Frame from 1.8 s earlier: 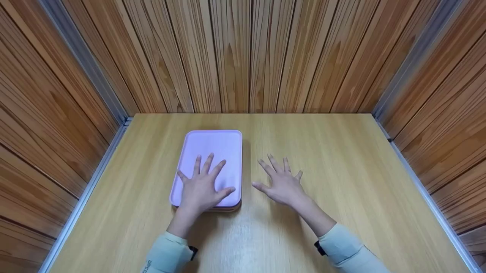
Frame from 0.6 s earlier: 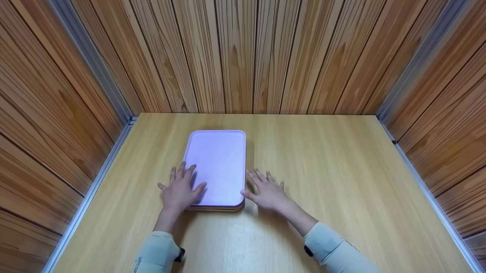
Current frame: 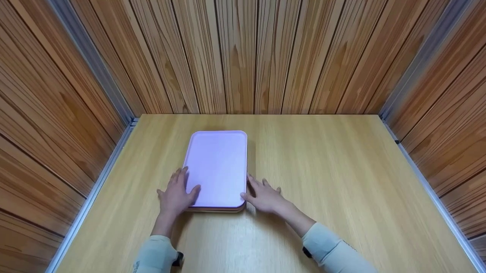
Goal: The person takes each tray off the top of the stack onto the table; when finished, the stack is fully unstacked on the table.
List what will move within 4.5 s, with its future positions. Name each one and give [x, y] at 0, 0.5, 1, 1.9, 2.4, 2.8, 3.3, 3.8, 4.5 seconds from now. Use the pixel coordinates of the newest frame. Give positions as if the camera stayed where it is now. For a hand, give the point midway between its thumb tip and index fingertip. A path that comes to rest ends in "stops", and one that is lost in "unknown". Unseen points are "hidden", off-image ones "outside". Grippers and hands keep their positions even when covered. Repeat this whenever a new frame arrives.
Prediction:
lavender plastic tray: [216, 167] [216, 167] [215, 167] [215, 167] [214, 166] [213, 167] [212, 168] [211, 169] [202, 172]
left hand: [196, 177] [189, 178] [184, 179] [183, 179] [183, 182] [181, 182] [178, 181] [177, 182] [167, 183]

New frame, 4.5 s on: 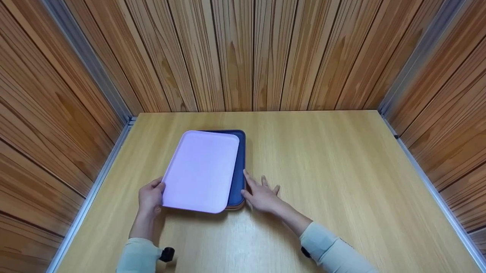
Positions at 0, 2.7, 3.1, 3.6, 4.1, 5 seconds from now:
lavender plastic tray: [201, 170] [148, 182] [148, 182] [143, 183] stops
left hand: [166, 181] [110, 195] [109, 195] [104, 196] [103, 197] [130, 183]

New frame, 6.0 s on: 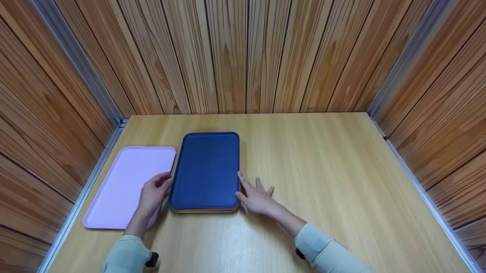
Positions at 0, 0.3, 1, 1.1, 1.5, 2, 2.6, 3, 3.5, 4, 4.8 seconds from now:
left hand: [174, 176] [178, 179] [177, 183] [176, 183] [176, 184] [172, 188] stops

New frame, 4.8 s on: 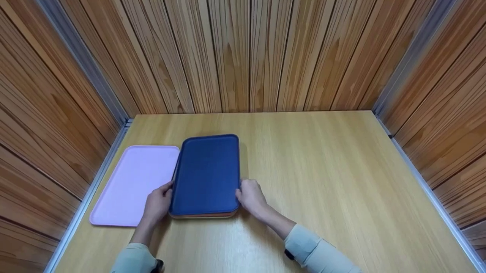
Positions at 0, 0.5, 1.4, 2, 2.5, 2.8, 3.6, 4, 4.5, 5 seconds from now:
navy blue plastic tray: [207, 174] [209, 175] [213, 176] [223, 173] [233, 173] [239, 172] [254, 170] [261, 170] [268, 170] [273, 172]
right hand: [241, 191] [244, 184] [248, 181] [260, 180] [269, 181] [276, 181] [289, 180] [296, 180] [303, 181] [308, 182]

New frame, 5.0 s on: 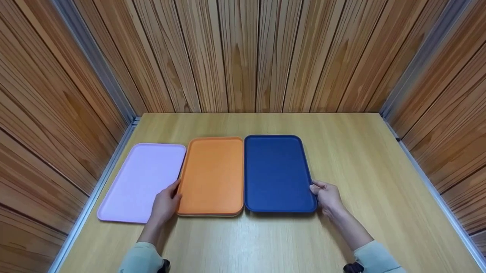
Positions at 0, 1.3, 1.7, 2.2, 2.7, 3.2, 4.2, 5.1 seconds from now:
right hand: [314, 184] [314, 187] [313, 188] [314, 190] [316, 183] [309, 178] [275, 185] [257, 185]

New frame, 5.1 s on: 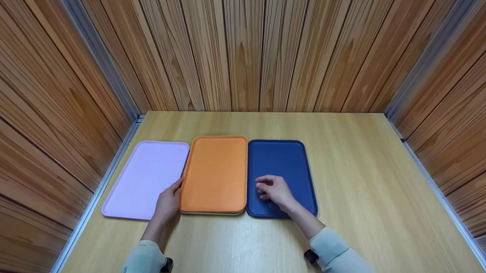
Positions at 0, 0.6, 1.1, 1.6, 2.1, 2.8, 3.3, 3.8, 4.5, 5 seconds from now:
orange plastic tray: [216, 173] [216, 173] [216, 173] [216, 173] [215, 173] [218, 172] [219, 172] [224, 177] [240, 173] [253, 170]
right hand: [260, 184] [253, 182] [250, 181] [247, 183] [248, 186] [251, 183] [254, 181] [258, 180] [275, 178] [289, 178]

